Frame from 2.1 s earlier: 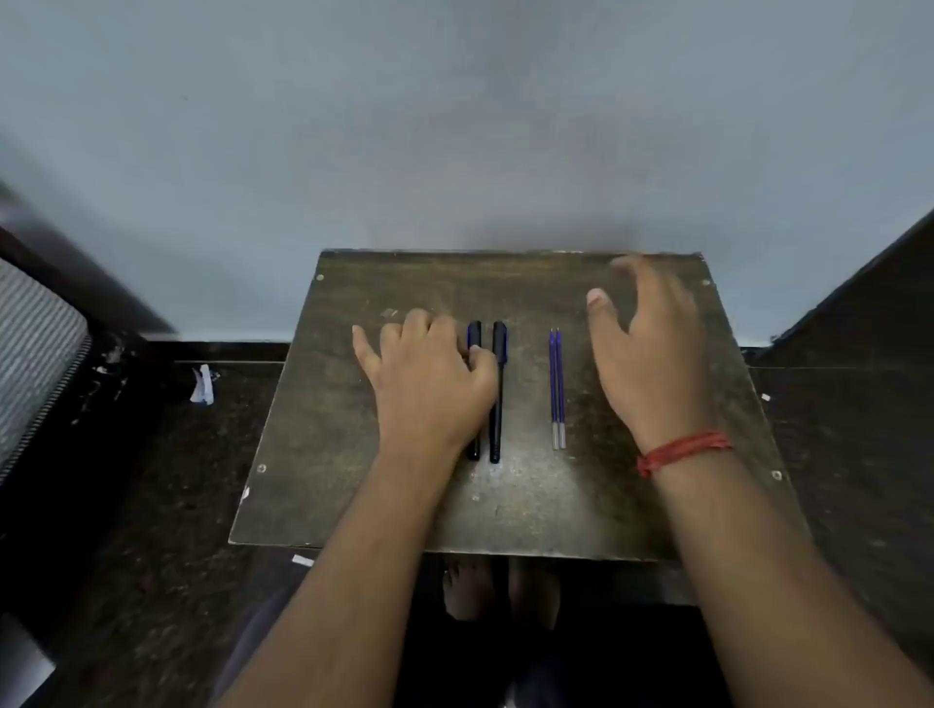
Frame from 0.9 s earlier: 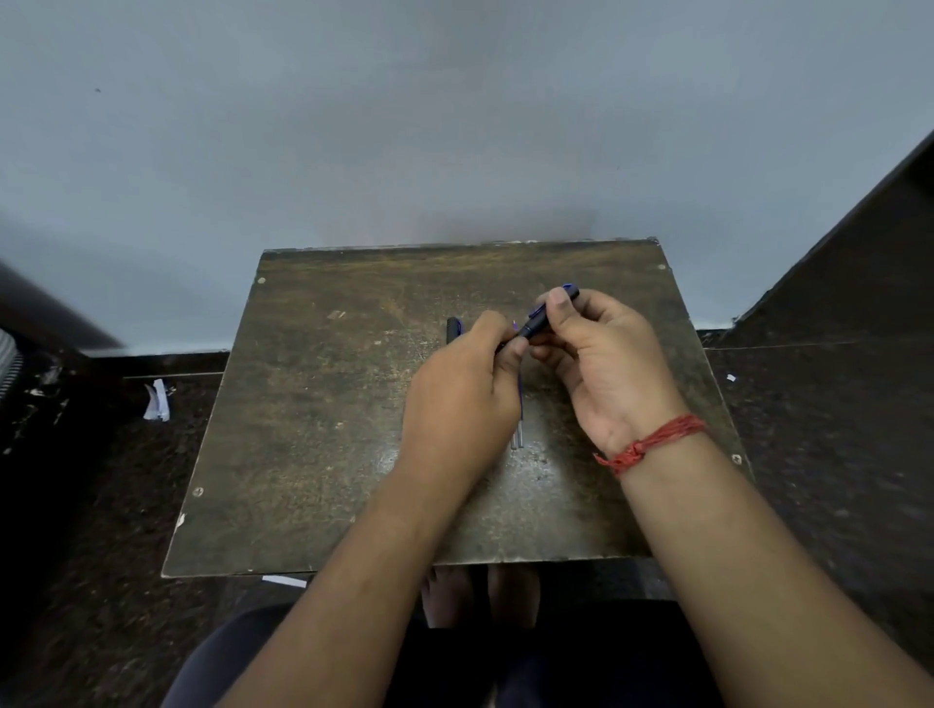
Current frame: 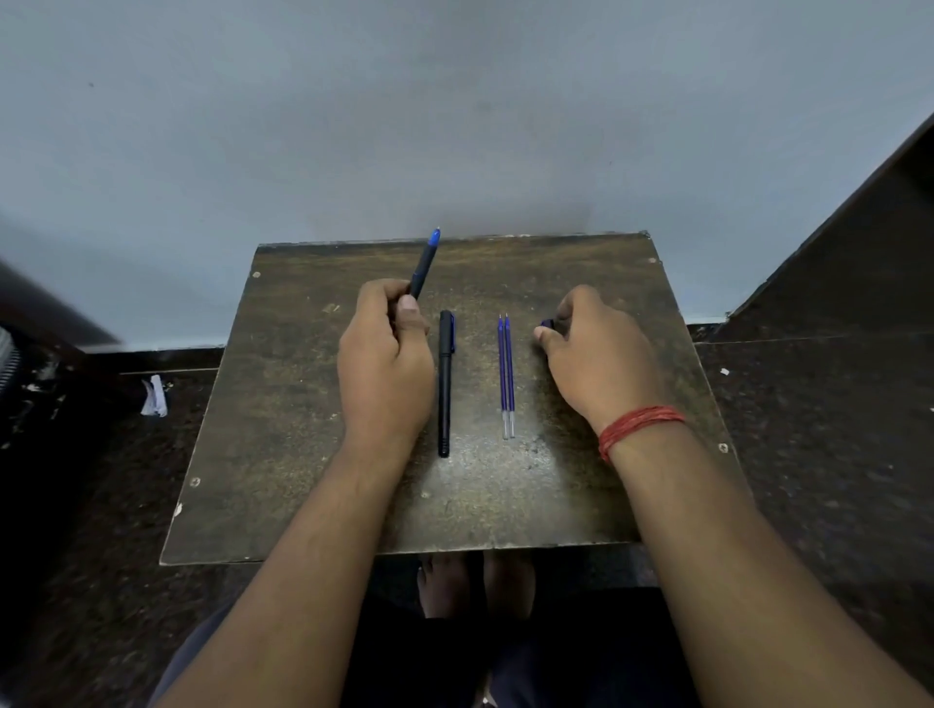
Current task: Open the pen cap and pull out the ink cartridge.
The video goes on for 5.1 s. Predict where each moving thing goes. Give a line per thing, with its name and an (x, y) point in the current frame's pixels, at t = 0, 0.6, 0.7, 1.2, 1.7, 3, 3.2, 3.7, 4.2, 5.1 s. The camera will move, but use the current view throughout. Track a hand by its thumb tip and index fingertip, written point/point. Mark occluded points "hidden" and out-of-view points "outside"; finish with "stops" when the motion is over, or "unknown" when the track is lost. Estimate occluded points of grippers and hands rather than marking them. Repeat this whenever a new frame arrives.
black pen barrel: (413, 292) (483, 336) (484, 334) (492, 323) stops
black pen cap with blue clip: (549, 326) hidden hidden hidden (550, 349) stops
black pen grip section with blue tip: (429, 251) (544, 301) (545, 301) (545, 287) stops
left hand: (405, 300)/(417, 296) (498, 330)/(499, 325) (498, 327)/(493, 327) (482, 307)/(470, 348) (488, 316)/(483, 337) (480, 323)/(489, 328) stops
right hand: (540, 321)/(564, 316) (532, 281)/(538, 297) (534, 280)/(547, 299) (533, 276)/(532, 289) (530, 285)/(542, 284) (539, 282)/(547, 283) (548, 291)/(538, 268) (543, 295)/(543, 272) (544, 286)/(542, 276) (545, 274)/(556, 278)

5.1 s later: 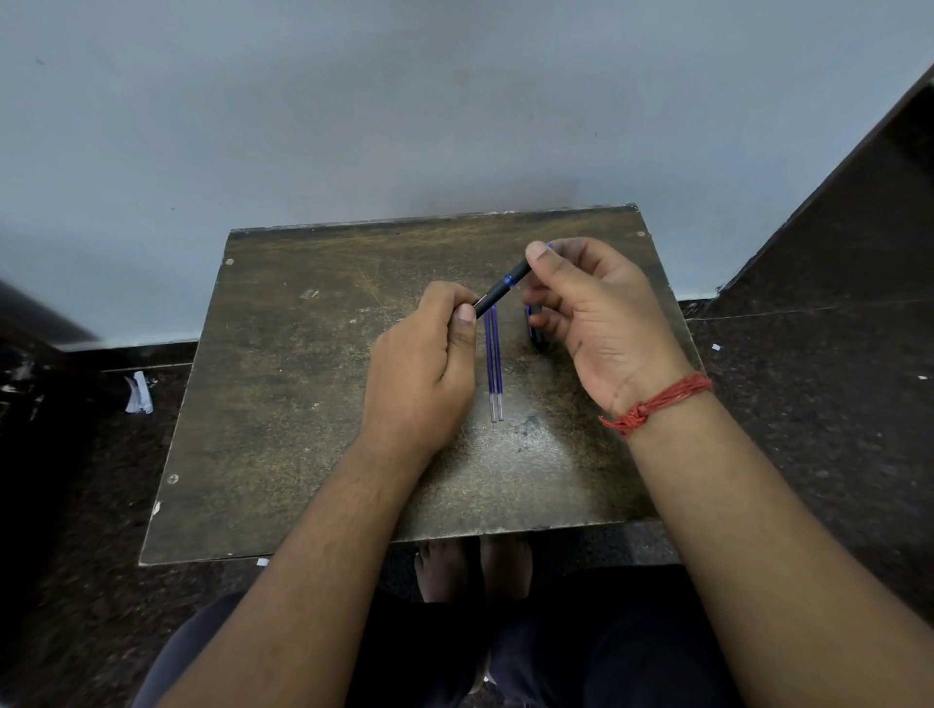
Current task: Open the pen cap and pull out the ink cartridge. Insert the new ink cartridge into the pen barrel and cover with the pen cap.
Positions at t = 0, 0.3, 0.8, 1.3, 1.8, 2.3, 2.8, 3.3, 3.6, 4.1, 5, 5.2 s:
black pen barrel: (482, 305) (482, 305) (483, 303) (464, 292) (466, 291) (483, 302) (487, 303) (468, 294) (465, 293) (459, 287) (451, 282) (451, 281)
black pen grip section with blue tip: (530, 264) (534, 259) (610, 222) (561, 298) (544, 324) stops
blue ink cartridge: hidden hidden (532, 267) (502, 249) (505, 250) (526, 264) (576, 257) (591, 320) (586, 331) (583, 321) (575, 300) (575, 300)
left hand: (462, 306)/(472, 311) (460, 305)/(473, 309) (460, 305)/(473, 307) (440, 295)/(454, 301) (440, 294)/(454, 300) (463, 304)/(470, 308) (463, 309)/(473, 311) (446, 298)/(456, 301) (443, 296)/(454, 303) (434, 293)/(448, 296) (426, 289)/(440, 293) (426, 289)/(440, 292)
right hand: (530, 249)/(541, 254) (541, 258)/(539, 246) (625, 221)/(628, 210) (559, 293)/(562, 293) (602, 251)/(587, 247) (521, 263)/(529, 273) (588, 246)/(591, 253) (579, 290)/(584, 291) (571, 300)/(582, 292) (532, 290)/(544, 296) (517, 355)/(526, 361) (513, 360)/(524, 367)

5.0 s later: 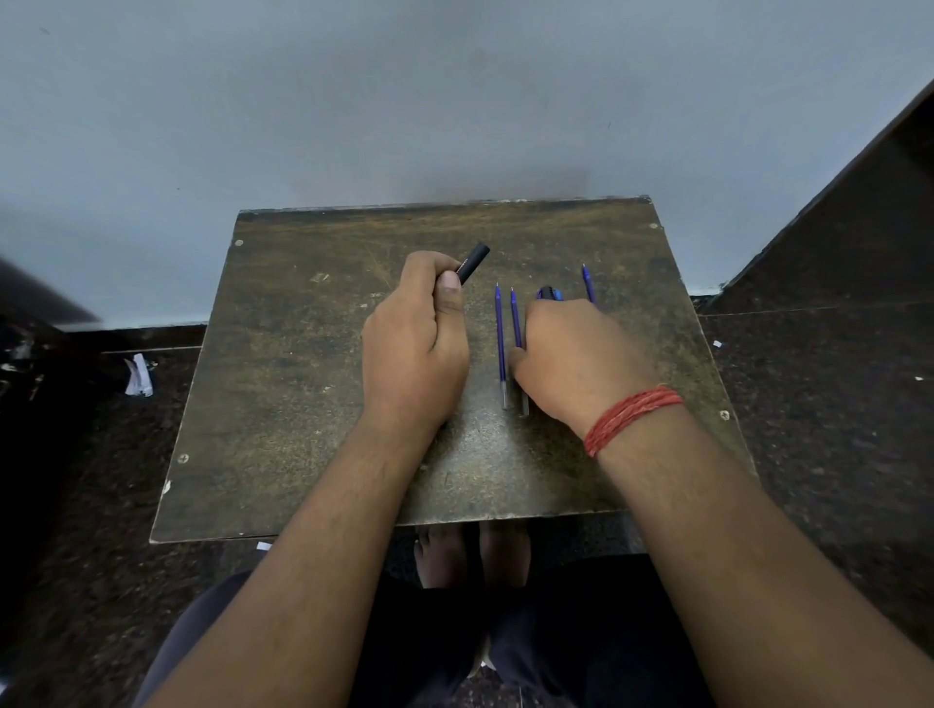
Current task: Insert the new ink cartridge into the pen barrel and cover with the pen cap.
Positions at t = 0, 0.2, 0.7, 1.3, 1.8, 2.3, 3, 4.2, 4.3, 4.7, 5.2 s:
black pen barrel: (467, 267) (467, 266) (468, 265) (488, 281) (496, 286) (499, 289) (493, 285) (491, 284) (494, 286) (501, 293) (501, 294)
black pen grip section with blue tip: (558, 295) (558, 295) (558, 295) (558, 295) (558, 295) (558, 295) (558, 295) (603, 240) (611, 235) (604, 227) (555, 256)
blue ink cartridge: (520, 350) (517, 345) (537, 299) (591, 251) (581, 242) (553, 250) (530, 255) (526, 256) (530, 258) (539, 267) hidden
left hand: (442, 274)/(456, 278) (442, 273)/(456, 278) (442, 272)/(456, 277) (464, 286)/(473, 290) (473, 291)/(480, 295) (476, 288)/(484, 293) (470, 286)/(479, 287) (469, 287)/(476, 292) (471, 289)/(477, 294) (478, 295)/(487, 300) (481, 295)/(487, 299)
right hand: (528, 344)/(538, 349) (524, 348)/(537, 356) (538, 310)/(545, 317) (559, 258)/(573, 255) (546, 255)/(563, 245) (567, 227)/(567, 231) (577, 227)/(577, 232) (588, 249)/(598, 243) (596, 244)/(604, 238) (592, 238)/(597, 228) (544, 266)/(539, 257)

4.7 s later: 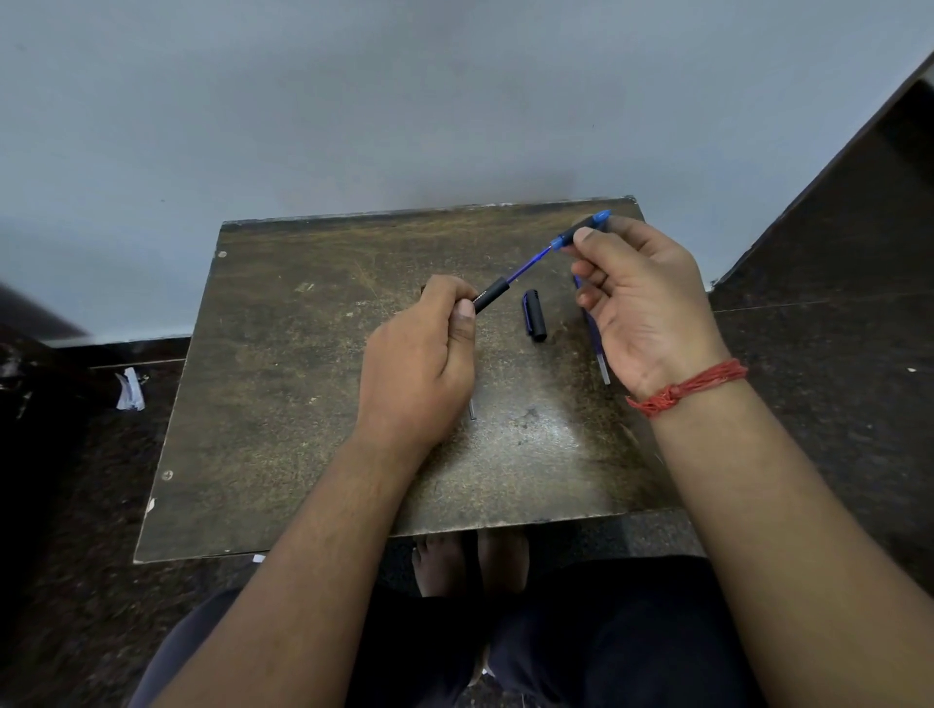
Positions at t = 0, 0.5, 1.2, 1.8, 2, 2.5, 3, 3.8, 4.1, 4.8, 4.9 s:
black pen barrel: (485, 298) (485, 299) (488, 299) (488, 300) (490, 300) (489, 299) (489, 300) (488, 300) (487, 298) (482, 290) (463, 273)
black pen grip section with blue tip: (579, 231) (530, 261) (534, 263) (533, 263) (535, 262) (533, 263) (535, 263) (535, 263) (532, 261) (525, 261) (498, 237)
left hand: (461, 301)/(471, 306) (464, 301)/(471, 304) (467, 300)/(473, 303) (465, 299)/(475, 303) (467, 299)/(473, 303) (468, 298)/(474, 303) (467, 299)/(473, 302) (465, 300)/(474, 304) (465, 298)/(472, 302) (467, 296)/(469, 297) (443, 284)/(445, 284)
right hand: (574, 240)/(579, 230) (527, 270)/(521, 261) (534, 257)/(527, 254) (533, 258)/(527, 257) (531, 244)/(542, 268) (529, 246)/(543, 263) (527, 253)/(540, 264) (527, 264)/(530, 256) (528, 257)/(523, 249) (523, 246)/(527, 257) (531, 241)/(535, 247)

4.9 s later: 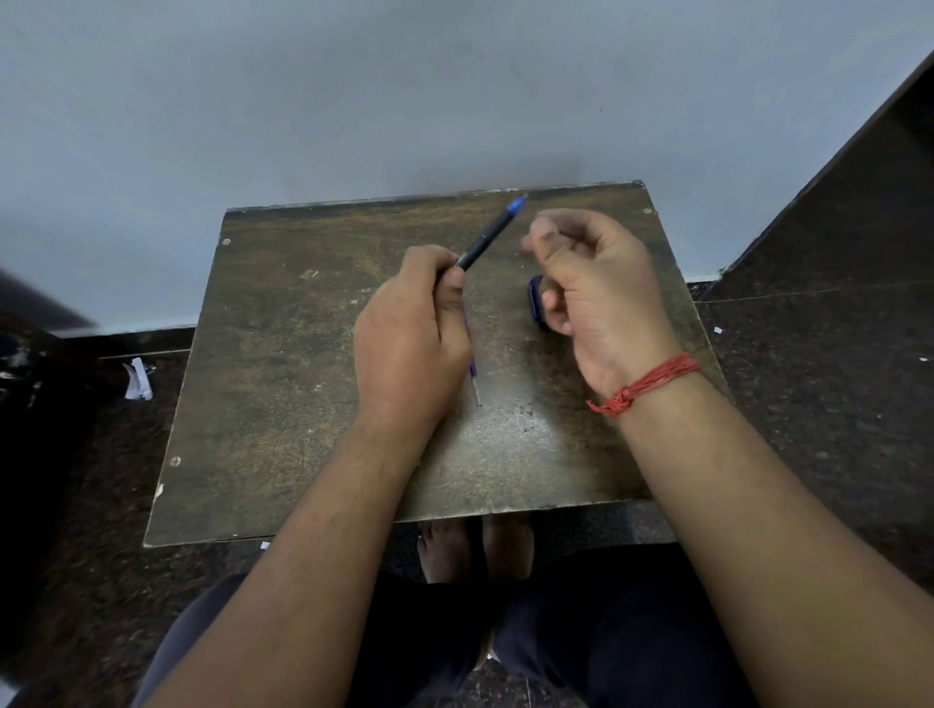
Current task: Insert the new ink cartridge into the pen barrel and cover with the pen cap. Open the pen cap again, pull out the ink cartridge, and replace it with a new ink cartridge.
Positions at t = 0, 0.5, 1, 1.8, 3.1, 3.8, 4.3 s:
black pen barrel: (468, 258) (444, 253) (466, 266) (488, 283) (558, 299) (546, 337) (547, 343)
black pen cap with blue clip: (537, 301) (534, 296) (563, 234) (542, 238) (565, 229) (537, 273) (534, 283)
black pen grip section with blue tip: (505, 219) (474, 209) (505, 226) hidden hidden hidden hidden
left hand: (448, 269)/(450, 269) (426, 266)/(432, 266) (446, 274)/(454, 274) (468, 287)/(473, 291) (375, 254)/(374, 253) (398, 275)/(394, 278) (442, 308)/(417, 332)
right hand: (537, 225)/(542, 231) (524, 296)/(546, 277) (556, 232)/(566, 231) (528, 242)/(542, 223) (551, 254)/(561, 241) (526, 264)/(553, 253) (534, 246)/(552, 232)

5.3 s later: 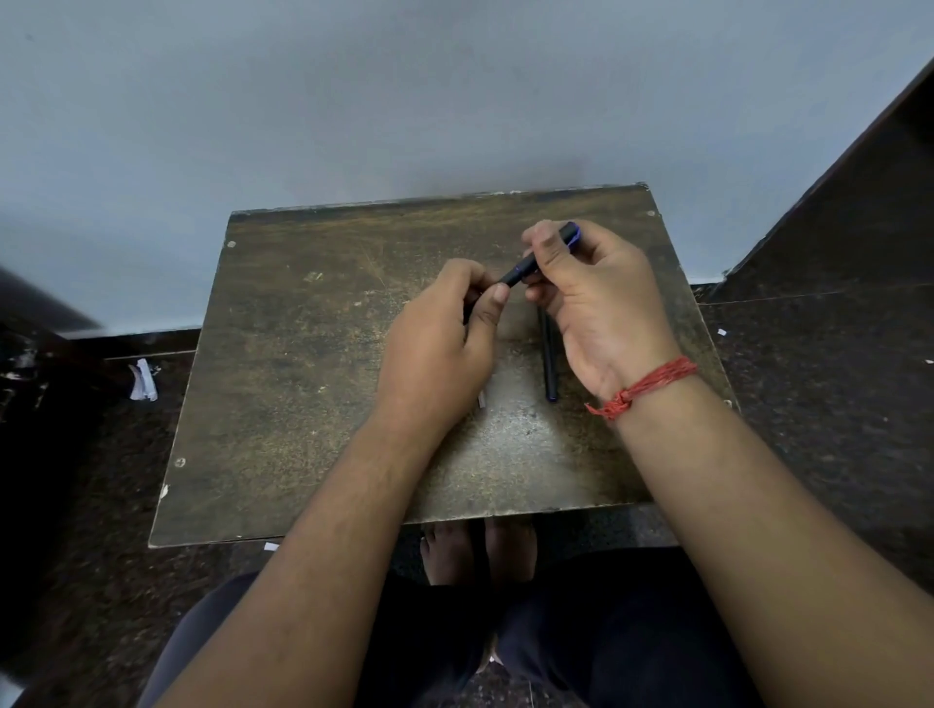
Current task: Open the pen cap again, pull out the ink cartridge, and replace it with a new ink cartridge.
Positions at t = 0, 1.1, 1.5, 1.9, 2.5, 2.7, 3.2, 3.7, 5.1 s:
black pen barrel: (486, 293) (431, 253) (432, 253) (488, 283) stops
black pen cap with blue clip: (552, 248) (511, 299) (520, 314) stops
left hand: (499, 286)/(492, 291) (409, 261)/(420, 286) (413, 261)/(422, 289) (473, 280)/(469, 307) (477, 277)/(473, 311) (475, 275)/(473, 312) (469, 275)/(474, 310) stops
right hand: (535, 228)/(528, 242) (507, 280)/(519, 267) (519, 263)/(527, 270) (516, 235)/(521, 253) (513, 243)/(519, 247) (516, 242)/(519, 246) (514, 236)/(523, 239) (531, 255)/(530, 214) (521, 240)/(536, 240)

